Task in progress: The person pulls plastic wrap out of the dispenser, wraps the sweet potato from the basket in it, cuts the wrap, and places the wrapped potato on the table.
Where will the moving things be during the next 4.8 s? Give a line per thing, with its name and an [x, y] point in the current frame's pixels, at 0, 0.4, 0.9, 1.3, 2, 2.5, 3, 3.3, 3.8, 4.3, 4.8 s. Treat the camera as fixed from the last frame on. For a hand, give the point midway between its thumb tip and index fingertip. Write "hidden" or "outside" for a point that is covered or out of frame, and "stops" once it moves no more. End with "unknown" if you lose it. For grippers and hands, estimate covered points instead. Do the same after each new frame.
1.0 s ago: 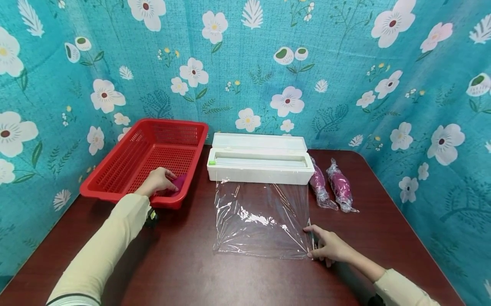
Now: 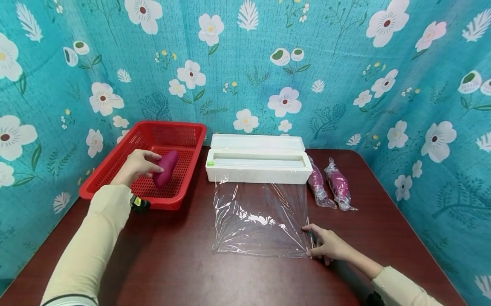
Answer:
purple sweet potato: [165, 167] [172, 154] [213, 161] [245, 191] [266, 219] [265, 223] stops
left hand: [166, 163] [172, 149] [213, 157] [247, 186] [267, 217] [268, 221] [241, 223] [219, 249] [220, 252] [227, 242] [228, 238]

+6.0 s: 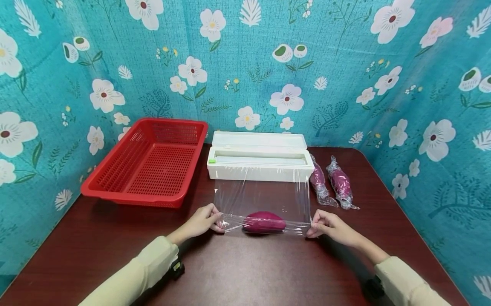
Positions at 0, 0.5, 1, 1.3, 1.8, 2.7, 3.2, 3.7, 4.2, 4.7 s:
purple sweet potato: [264, 223] [264, 223] [264, 223] [264, 223] [266, 217] [266, 217] [266, 216] [266, 214] [263, 209] [263, 203]
clear plastic wrap sheet: [262, 210] [263, 210] [262, 208] [264, 208] [264, 205] [264, 204] [263, 203] [263, 202] [262, 199] [263, 196]
left hand: [225, 218] [226, 214] [230, 214] [235, 213] [245, 216] [249, 212] [255, 217] [257, 209] [256, 211] [255, 201]
right hand: [318, 227] [309, 223] [300, 226] [297, 228] [295, 222] [289, 220] [287, 217] [285, 217] [283, 210] [282, 202]

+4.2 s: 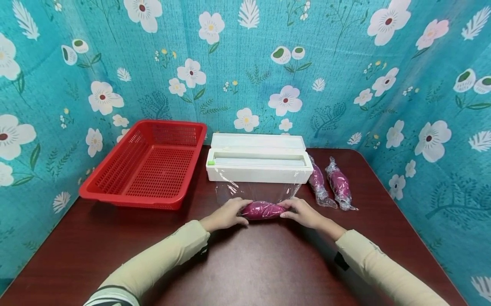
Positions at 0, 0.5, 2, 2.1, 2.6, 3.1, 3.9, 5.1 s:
purple sweet potato: [262, 210] [263, 205] [262, 182] [262, 182] [262, 177] [262, 179] [261, 185] [256, 182]
clear plastic wrap sheet: [262, 201] [262, 196] [264, 175] [264, 174] [264, 170] [263, 173] [261, 180] [252, 179]
left hand: [255, 213] [255, 202] [252, 183] [252, 182] [255, 177] [254, 181] [253, 187] [220, 169]
right hand: [283, 211] [281, 203] [279, 185] [279, 184] [281, 181] [277, 182] [278, 187] [262, 178]

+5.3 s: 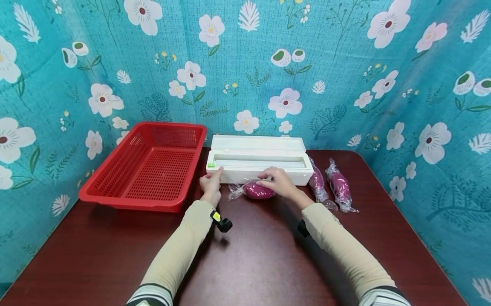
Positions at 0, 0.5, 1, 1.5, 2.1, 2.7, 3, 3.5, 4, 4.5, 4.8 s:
right hand: [261, 181] [257, 179] [242, 167] [227, 163] [213, 166] stops

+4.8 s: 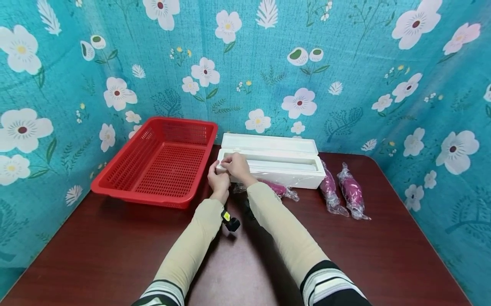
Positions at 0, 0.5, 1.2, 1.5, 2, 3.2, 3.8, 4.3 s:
green slide cutter: [222, 163] [225, 163] [225, 163] [227, 164] [230, 164] [235, 165] stops
right hand: [225, 164] [229, 164] [231, 164] [232, 165] [234, 165] [240, 165] stops

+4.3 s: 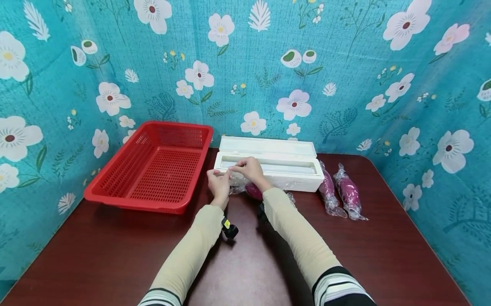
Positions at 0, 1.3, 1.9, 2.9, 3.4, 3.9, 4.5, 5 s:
green slide cutter: [232, 167] [232, 168] [235, 168] [233, 169] [235, 168] [233, 168] [234, 168] [249, 168]
right hand: [236, 170] [237, 169] [240, 167] [240, 166] [239, 167] [238, 168] [239, 168] [256, 167]

